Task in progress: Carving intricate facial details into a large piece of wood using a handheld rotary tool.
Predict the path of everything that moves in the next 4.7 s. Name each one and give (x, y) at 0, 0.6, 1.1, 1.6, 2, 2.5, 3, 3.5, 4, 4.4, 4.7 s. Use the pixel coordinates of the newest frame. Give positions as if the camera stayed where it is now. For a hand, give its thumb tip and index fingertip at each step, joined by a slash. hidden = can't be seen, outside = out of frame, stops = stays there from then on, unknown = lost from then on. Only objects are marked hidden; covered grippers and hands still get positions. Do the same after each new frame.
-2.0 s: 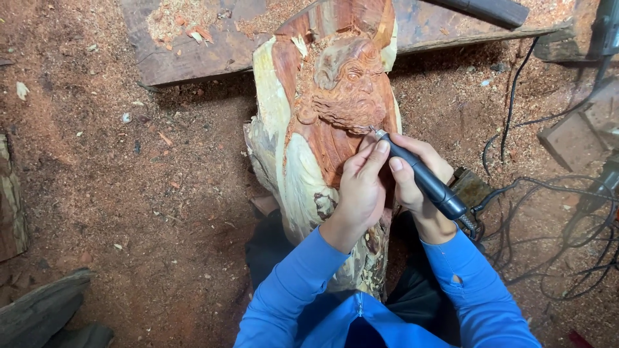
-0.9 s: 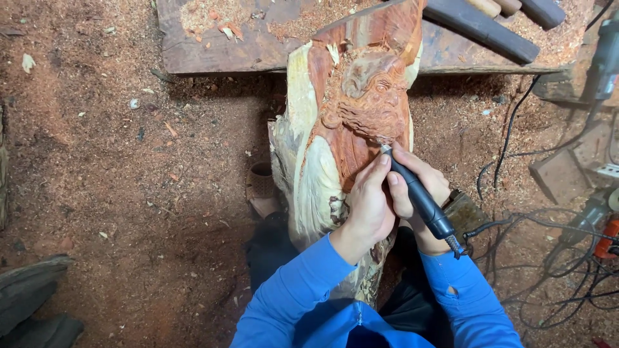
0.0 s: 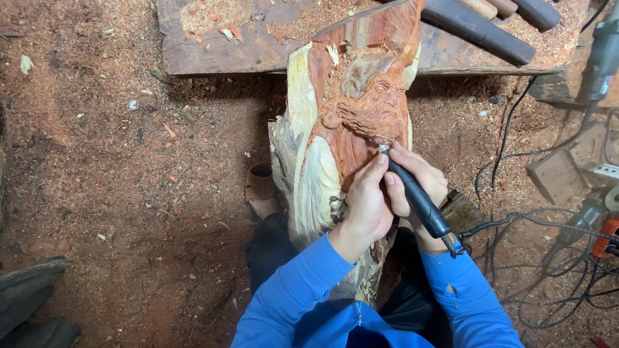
black handheld rotary tool: (415, 194) (417, 195) (417, 193) (417, 195) (420, 199) (421, 193) (419, 195) (423, 198) (426, 196) (438, 183) (438, 182)
left hand: (383, 151)/(393, 153) (387, 153)/(399, 151) (387, 152)/(398, 155) (390, 150)/(401, 154) (395, 157)/(406, 151) (390, 156)/(400, 149) (393, 158)/(399, 149) (400, 157)/(406, 148) (399, 155)/(408, 149) (402, 153)/(405, 144) (406, 152)/(410, 146)
right hand: (387, 172)/(391, 153) (391, 178)/(396, 157) (389, 177)/(393, 153) (392, 178)/(397, 155) (395, 187)/(401, 159) (395, 186)/(398, 157) (394, 188)/(400, 159) (398, 186)/(405, 157) (400, 183)/(405, 156) (402, 167)/(402, 150) (405, 166)/(404, 146)

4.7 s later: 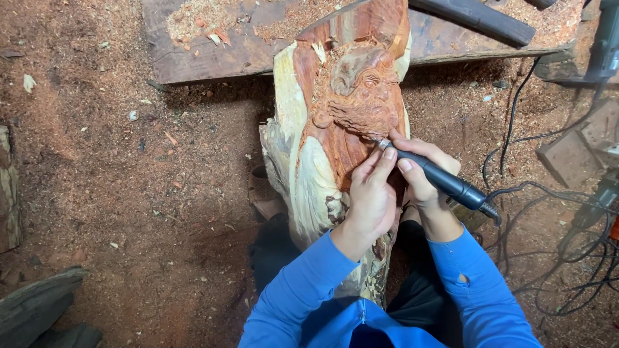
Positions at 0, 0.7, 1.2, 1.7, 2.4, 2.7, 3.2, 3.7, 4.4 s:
black handheld rotary tool: (435, 177) (420, 197) (412, 193) (414, 194) (390, 186) (388, 185) (390, 187) (393, 190) (394, 191)
left hand: (400, 148)/(404, 142) (386, 154)/(397, 152) (381, 149)/(392, 153) (385, 149)/(396, 150) (366, 137)/(373, 142) (365, 137)/(375, 143) (367, 138)/(376, 146) (369, 141)/(378, 148) (370, 145)/(381, 144)
right hand: (400, 162)/(399, 142) (391, 184)/(388, 157) (381, 175)/(379, 153) (385, 177)/(383, 153) (360, 174)/(365, 145) (359, 171)/(364, 143) (361, 173)/(367, 147) stops

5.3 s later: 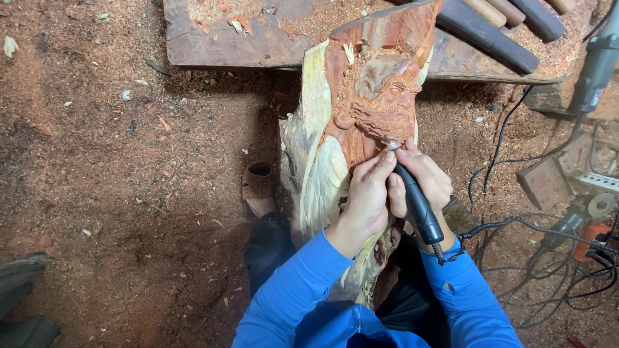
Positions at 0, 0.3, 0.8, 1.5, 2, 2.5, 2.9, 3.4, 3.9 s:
black handheld rotary tool: (417, 198) (416, 194) (419, 188) (414, 187) (412, 191) (412, 191) (424, 190) (424, 191) (428, 187)

